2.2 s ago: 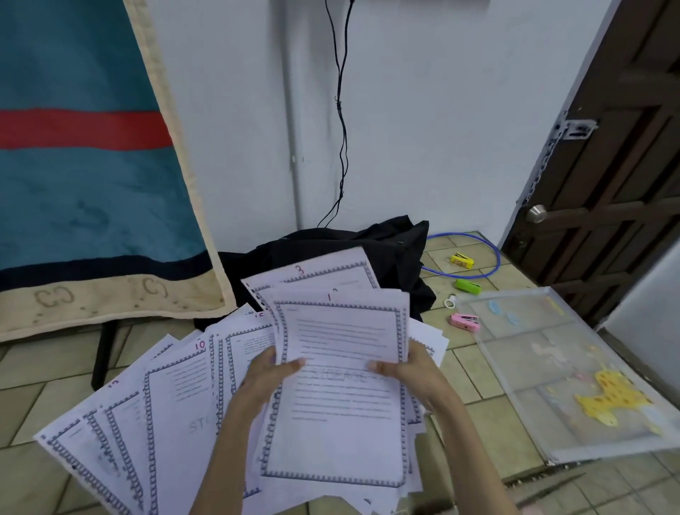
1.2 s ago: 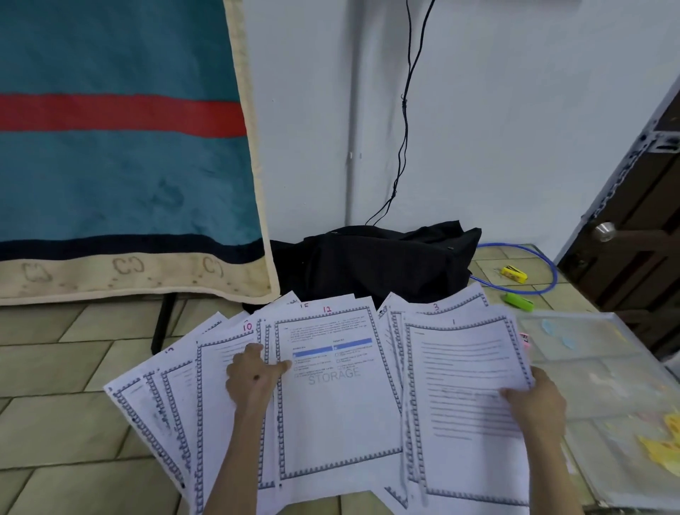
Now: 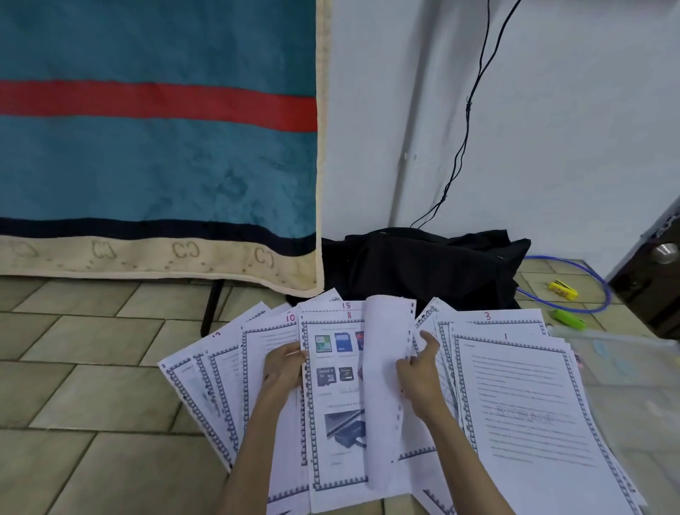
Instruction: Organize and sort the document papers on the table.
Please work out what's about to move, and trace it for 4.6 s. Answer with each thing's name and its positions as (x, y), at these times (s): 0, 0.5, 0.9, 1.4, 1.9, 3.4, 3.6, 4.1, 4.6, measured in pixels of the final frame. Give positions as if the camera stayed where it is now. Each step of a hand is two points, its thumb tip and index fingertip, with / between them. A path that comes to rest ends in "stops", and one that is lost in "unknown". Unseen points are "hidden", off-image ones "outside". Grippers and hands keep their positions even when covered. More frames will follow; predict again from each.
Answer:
text sheet numbered 5: hidden hidden hidden hidden hidden (275, 404) (271, 397) (227, 332) (344, 324)
sheet 12 with blue table: (389, 391) (387, 405) (386, 405) (388, 400) (383, 403) (395, 402) (388, 403) (377, 389) hidden
sheet 8 with memory card pictures: (340, 398) (364, 395) (365, 396) hidden hidden hidden hidden hidden hidden
sheet 15 with blue pictures: (345, 306) (345, 306) (332, 388) hidden hidden hidden hidden hidden hidden
text sheet numbered 10: (268, 409) (268, 409) (268, 409) (302, 397) (331, 392) hidden hidden hidden hidden
left hand: (305, 355)/(308, 348) (320, 321)/(360, 345) (327, 350)/(316, 346) (270, 365)/(257, 345) (344, 361)/(349, 353) (227, 367)/(217, 365) (227, 349)/(224, 351) (178, 245)/(187, 234) (272, 217)/(275, 212)
right hand: (407, 365)/(417, 334) (361, 349)/(374, 313) (359, 334)/(364, 349) (380, 349)/(384, 304) (347, 328)/(346, 357) (359, 344)/(360, 358) (338, 322)/(355, 299) (310, 377)/(311, 356) (424, 286)/(383, 299)

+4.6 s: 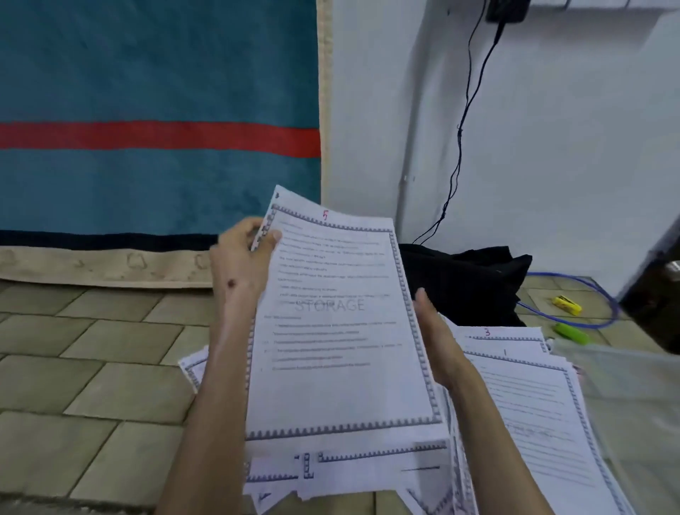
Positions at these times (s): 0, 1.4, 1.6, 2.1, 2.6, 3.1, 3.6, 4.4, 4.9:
stack of text pages topped by page 1: (537, 430) (527, 447) (531, 449) (529, 450) (530, 433) (436, 367) (385, 391) (387, 390) (394, 304)
text sheet numbered 5: (335, 319) (367, 382) (367, 382) (367, 382) (367, 382) hidden hidden hidden hidden
left hand: (274, 226)/(277, 221) (479, 384)/(475, 369) (496, 385)/(496, 373) (475, 392)/(473, 372) (494, 370)/(483, 353) (411, 314)/(385, 307) (333, 356)/(331, 345) (346, 341)/(338, 320) (354, 280)/(334, 260)
right hand: (408, 288)/(374, 301) (556, 412)/(591, 413) (557, 412)/(590, 411) (557, 413)/(587, 408) (559, 403)/(584, 408) (473, 348)/(470, 346) (422, 372)/(426, 382) (422, 364)/(427, 362) (430, 313)/(434, 287)

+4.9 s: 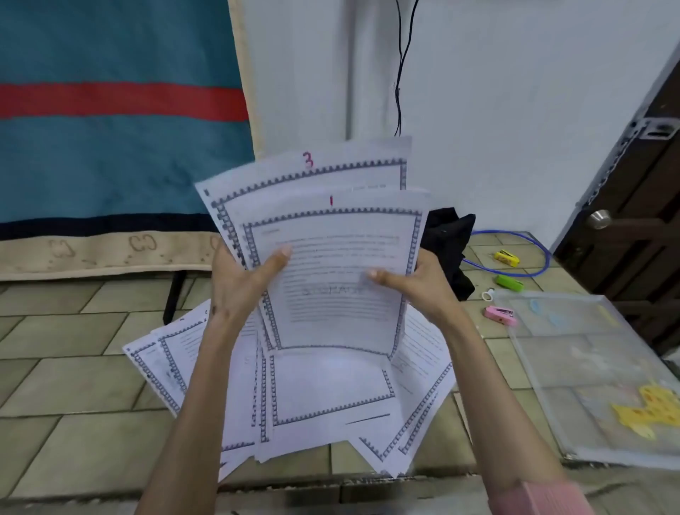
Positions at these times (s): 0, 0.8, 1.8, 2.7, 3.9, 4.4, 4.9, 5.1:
stack of text pages topped by page 1: (327, 265) (322, 297) (322, 286) (319, 289) stops
left hand: (289, 246)/(268, 228) (291, 299)/(283, 289) (301, 324)/(284, 318) (304, 341)/(288, 321) (290, 286)/(283, 282) (294, 293)/(282, 290) (265, 239)/(274, 246) (274, 251)/(275, 252)
right hand: (368, 273)/(372, 248) (345, 320)/(352, 299) (349, 346)/(352, 327) (352, 272)/(355, 252) (347, 290)/(348, 273) (345, 292)/(348, 275) (348, 285)/(347, 269) (348, 279)/(350, 265)

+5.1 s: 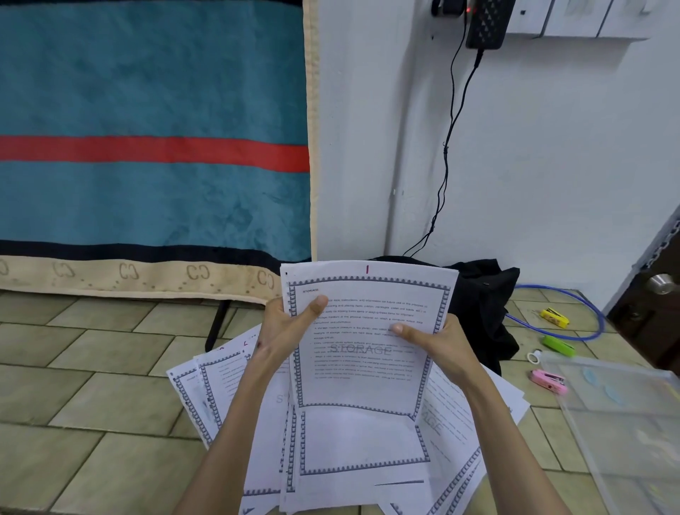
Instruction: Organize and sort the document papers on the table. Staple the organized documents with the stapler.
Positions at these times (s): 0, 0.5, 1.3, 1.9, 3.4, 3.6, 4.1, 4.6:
stack of text pages topped by page 1: (363, 342) (361, 339) (362, 336) (365, 338) (449, 401) (451, 413) (449, 413) (452, 418)
pink stapler: (548, 381) (548, 381) (548, 381) (548, 381) (548, 381) (548, 381) (531, 331) (514, 279)
left hand: (324, 295)/(324, 296) (336, 338)/(322, 330) (338, 354)/(322, 346) (342, 353)/(326, 343) (430, 327)/(435, 327) (437, 343)/(441, 342) (440, 350)/(444, 349) (443, 353)/(448, 349)
right hand: (393, 329)/(395, 314) (388, 348)/(390, 327) (391, 418)/(390, 398) (393, 325)/(396, 311) (484, 373)/(495, 354) (492, 381)/(493, 380) (537, 381)/(536, 371) (536, 255)/(505, 267)

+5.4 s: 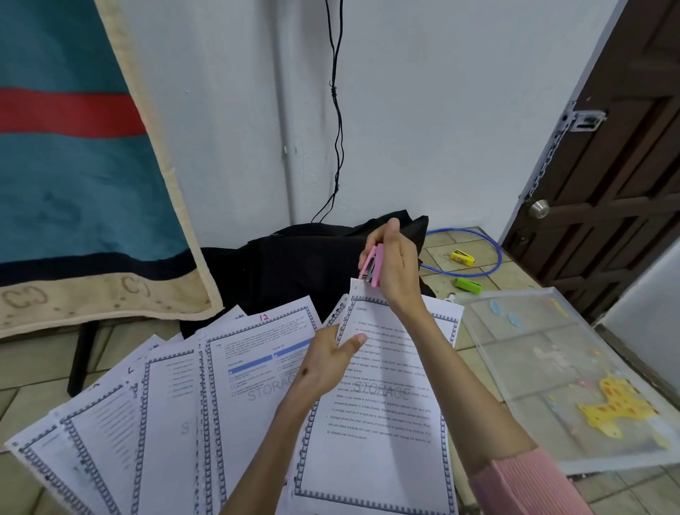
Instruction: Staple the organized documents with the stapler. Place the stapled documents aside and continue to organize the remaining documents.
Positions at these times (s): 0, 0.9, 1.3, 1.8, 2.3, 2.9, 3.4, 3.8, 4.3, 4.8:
stack of text pages topped by page 1: (380, 401) (385, 401) (387, 402) (392, 405) (392, 414) (389, 409) (356, 396) (361, 340) (535, 347) (537, 359)
pink stapler: (373, 264) (365, 273) (367, 275) (369, 276) (371, 278) (415, 264) (449, 325) (446, 325) stops
left hand: (364, 330)/(372, 326) (369, 328)/(376, 323) (370, 332)/(374, 325) (371, 336)/(375, 332) (374, 338)/(378, 326) (362, 342)/(368, 336) (332, 330)/(335, 325) (322, 291)/(326, 289) (489, 358)/(479, 325) (482, 357)/(482, 311)
right hand: (393, 220)/(363, 252) (379, 220)/(356, 269) (372, 223)/(359, 276) (361, 233)/(372, 283) (377, 237)/(369, 288) (421, 246)/(415, 256) (440, 328)/(452, 322) (419, 318)/(408, 321) (603, 357)/(604, 319) (556, 373)/(574, 360)

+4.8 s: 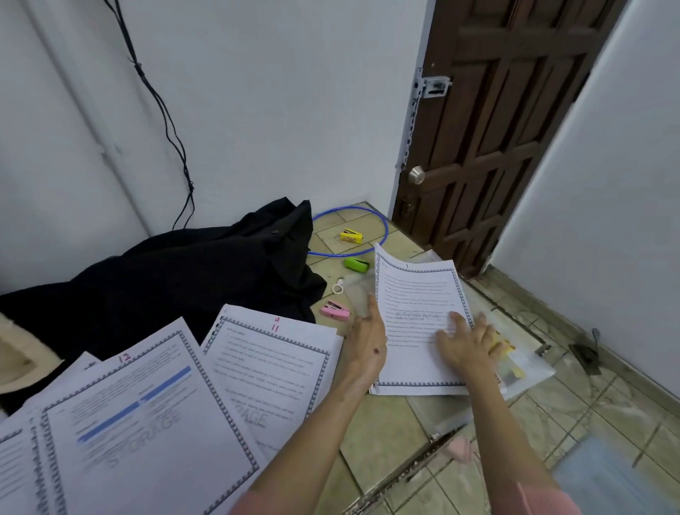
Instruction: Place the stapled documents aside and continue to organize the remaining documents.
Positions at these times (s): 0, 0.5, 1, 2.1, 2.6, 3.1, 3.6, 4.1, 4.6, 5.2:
stack of text pages topped by page 1: (420, 324) (395, 335) (395, 335) (395, 335) (395, 335) (395, 335) (395, 335) hidden hidden hidden
sheet 12 with blue table: (147, 435) (147, 435) (147, 435) (146, 474) outside outside stops
left hand: (374, 334)/(367, 289) (273, 335)/(266, 308) outside outside outside outside outside outside outside outside
right hand: (439, 331)/(453, 314) (332, 318)/(340, 296) outside/(63, 467) (247, 386)/(249, 391) (150, 416)/(152, 384) (70, 499)/(106, 428) outside/(7, 505) outside/(37, 492) outside outside

